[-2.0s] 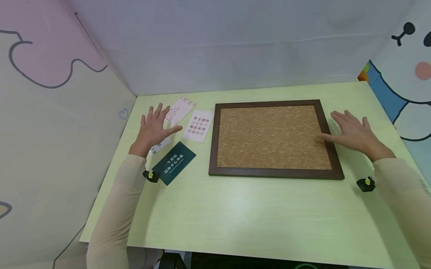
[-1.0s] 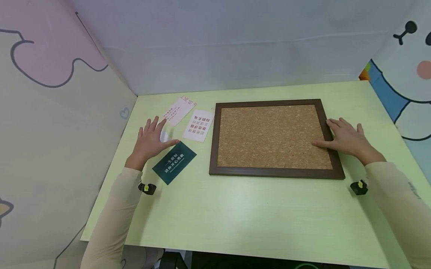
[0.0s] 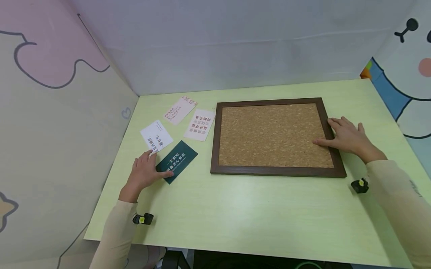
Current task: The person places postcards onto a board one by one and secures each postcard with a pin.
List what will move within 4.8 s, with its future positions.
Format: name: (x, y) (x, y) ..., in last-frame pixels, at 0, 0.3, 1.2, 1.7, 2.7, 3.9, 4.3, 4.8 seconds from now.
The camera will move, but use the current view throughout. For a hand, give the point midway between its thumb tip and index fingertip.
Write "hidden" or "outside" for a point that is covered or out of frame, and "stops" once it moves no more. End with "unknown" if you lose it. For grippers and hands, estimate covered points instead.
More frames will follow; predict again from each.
dark green postcard: (176, 162) (176, 162) (176, 161) (176, 161) (176, 160) (180, 149) (187, 136) (202, 123)
left hand: (163, 164) (162, 169) (162, 171) (162, 170) (157, 165) (156, 150) (165, 136) (180, 120)

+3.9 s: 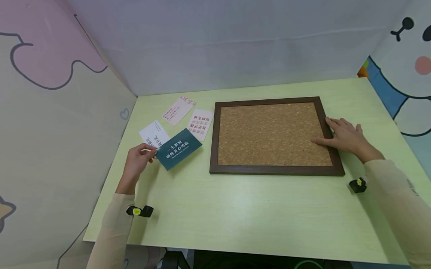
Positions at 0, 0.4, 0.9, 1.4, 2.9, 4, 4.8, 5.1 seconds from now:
dark green postcard: (178, 149) (186, 136) (200, 122) (222, 124) (243, 147) stops
left hand: (155, 150) (163, 136) (179, 120) (200, 118) (225, 136) (227, 138) (227, 149) (227, 149)

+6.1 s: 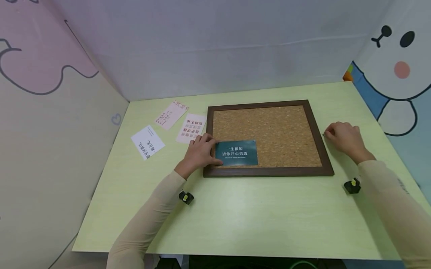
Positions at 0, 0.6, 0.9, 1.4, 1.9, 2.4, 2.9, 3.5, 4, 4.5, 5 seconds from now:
small metal thumbtack: (324, 134) (331, 137) (332, 137) (329, 136) (329, 136) (329, 133) (329, 129) (314, 127) (281, 129) (256, 138) (253, 141)
right hand: (327, 132) (334, 135) (334, 135) (332, 136) (333, 137) (332, 134) (329, 130) (317, 126) (283, 129) (258, 137) (254, 140)

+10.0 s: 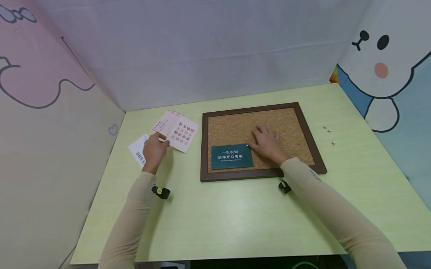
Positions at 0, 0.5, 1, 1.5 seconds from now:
white postcard with rows of red characters: (182, 134) (182, 130) (184, 125) (203, 121)
left hand: (166, 140) (165, 137) (167, 133) (185, 128)

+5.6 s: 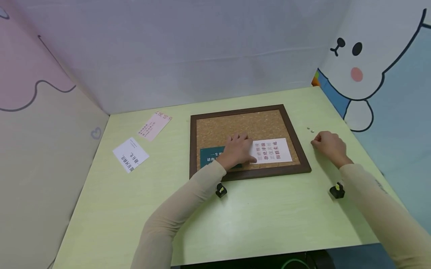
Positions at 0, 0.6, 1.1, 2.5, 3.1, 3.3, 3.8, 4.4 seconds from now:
small metal thumbtack: (312, 142) (312, 142) (309, 139) (284, 140) stops
right hand: (314, 144) (314, 142) (311, 137) (286, 138) (286, 138) (285, 137) (289, 131) (288, 131)

